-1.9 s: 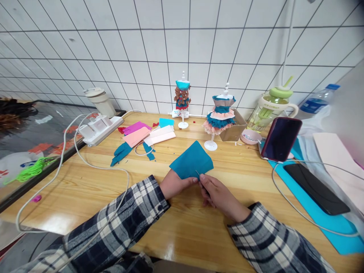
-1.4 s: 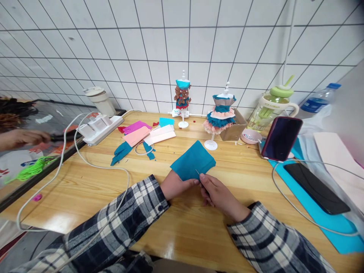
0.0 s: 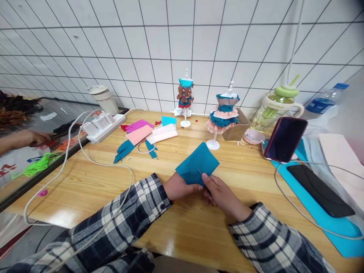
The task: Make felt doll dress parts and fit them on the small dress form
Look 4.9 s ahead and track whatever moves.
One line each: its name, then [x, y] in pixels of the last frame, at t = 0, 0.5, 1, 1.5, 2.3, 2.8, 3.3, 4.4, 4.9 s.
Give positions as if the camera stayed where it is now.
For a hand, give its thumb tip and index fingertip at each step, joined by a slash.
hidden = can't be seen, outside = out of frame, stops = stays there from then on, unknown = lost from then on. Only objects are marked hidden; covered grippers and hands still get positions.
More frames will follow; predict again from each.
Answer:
left hand: [206, 189]/[207, 174] [196, 173]/[197, 162] [199, 177]/[199, 165] [198, 175]/[198, 163] [202, 182]/[203, 169] [202, 185]/[205, 170] [202, 184]/[206, 167] [199, 175]/[199, 160] [201, 179]/[202, 166]

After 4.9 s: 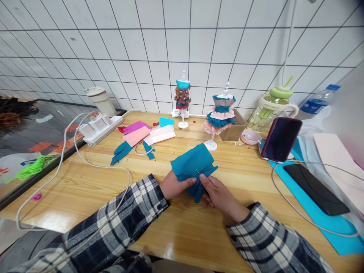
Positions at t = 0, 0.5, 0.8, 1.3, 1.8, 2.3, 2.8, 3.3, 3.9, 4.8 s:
left hand: [198, 179]/[200, 167] [199, 183]/[201, 169] [199, 182]/[202, 169] [195, 172]/[197, 165] [196, 175]/[200, 166] [198, 178]/[200, 164] [189, 161]/[196, 162] [197, 172]/[195, 165] [196, 168]/[199, 161] [195, 167]/[194, 170]

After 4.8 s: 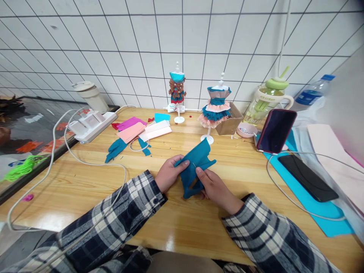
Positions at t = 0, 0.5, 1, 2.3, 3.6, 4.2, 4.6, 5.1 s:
teal felt strip: [195, 162] [195, 164] [193, 163] [194, 165] [193, 167] [191, 171] [190, 173] [189, 175]
right hand: [196, 168]/[195, 181] [196, 168]/[196, 181] [197, 168]/[195, 181] [195, 168]/[190, 177] [195, 168]/[189, 176] stops

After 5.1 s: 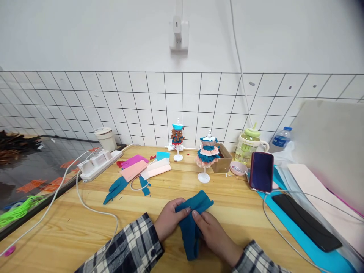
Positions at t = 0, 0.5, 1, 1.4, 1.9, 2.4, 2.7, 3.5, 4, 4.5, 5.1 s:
teal felt strip: [190, 217] [191, 220] [192, 219] [193, 219] [191, 219] [191, 218] [191, 219] [193, 223] [193, 220] [193, 223] [184, 224]
left hand: [193, 209]/[189, 212] [194, 211]/[191, 213] [194, 208]/[194, 214] [191, 204]/[191, 205] [191, 203]/[190, 207] [191, 204]/[189, 207] [191, 205]/[190, 207] [193, 208]/[191, 211] [194, 208]/[193, 211] [195, 210]/[193, 213] [156, 174]/[151, 166]
right hand: [193, 211]/[187, 219] [194, 210]/[189, 220] [196, 209]/[193, 222] [195, 208]/[194, 223] [196, 209]/[196, 225] [196, 209]/[197, 225] [195, 209]/[198, 225] [196, 210]/[198, 225] [195, 209]/[194, 224] [196, 208]/[197, 225] [199, 225]/[198, 217]

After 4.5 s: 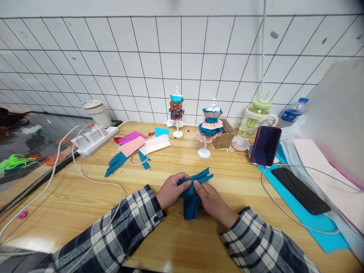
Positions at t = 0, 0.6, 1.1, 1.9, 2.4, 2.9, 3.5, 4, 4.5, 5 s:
teal felt strip: [191, 193] [183, 193] [199, 175] [200, 188] stops
small dress form with pink and teal ruffled dress: [210, 127] [210, 127] [209, 126] [194, 174] [200, 172] [202, 174] [200, 175] [201, 175] [201, 175] [205, 174]
left hand: [193, 182]/[192, 184] [153, 149]/[147, 141] [210, 145]/[209, 145] [169, 178]/[169, 177] [200, 176]/[197, 168] [195, 173]/[196, 172] [195, 172]/[195, 172] [198, 171]/[196, 167] [196, 171]/[195, 167] [199, 166]/[195, 164]
right hand: [194, 181]/[195, 194] [197, 194]/[196, 187] [213, 175]/[211, 175] [207, 182]/[203, 176] [202, 178]/[199, 173] [202, 176]/[201, 176] [201, 176]/[200, 178] [202, 178]/[198, 177] [202, 179]/[199, 179] [209, 175]/[206, 168]

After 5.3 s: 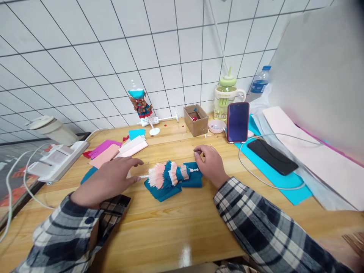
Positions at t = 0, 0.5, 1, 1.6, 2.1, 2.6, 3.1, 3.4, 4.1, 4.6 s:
teal felt strip: [172, 189] [172, 189] [172, 189] [165, 183] [164, 177] [164, 178] [172, 181] [174, 181] [170, 179] [170, 183]
small dress form with pink and teal ruffled dress: [168, 174] [164, 176] [163, 162] [162, 133] [161, 121] [163, 123] [173, 132] [169, 130] [163, 125] [165, 125]
left hand: [144, 175]/[144, 165] [146, 178]/[147, 178] [143, 171]/[144, 170] [156, 150]/[158, 144] [165, 138]/[167, 138] [168, 139]/[169, 140] [173, 149]/[174, 144] [172, 147]/[174, 147] [168, 143]/[172, 143] [170, 143]/[168, 143]
right hand: [197, 154]/[195, 152] [185, 175]/[174, 174] [197, 156]/[192, 150] [174, 196]/[168, 189] [172, 189]/[168, 191] [171, 191]/[168, 191] [185, 165]/[182, 158] [187, 163]/[183, 163] [182, 175]/[180, 176] [179, 188]/[176, 177]

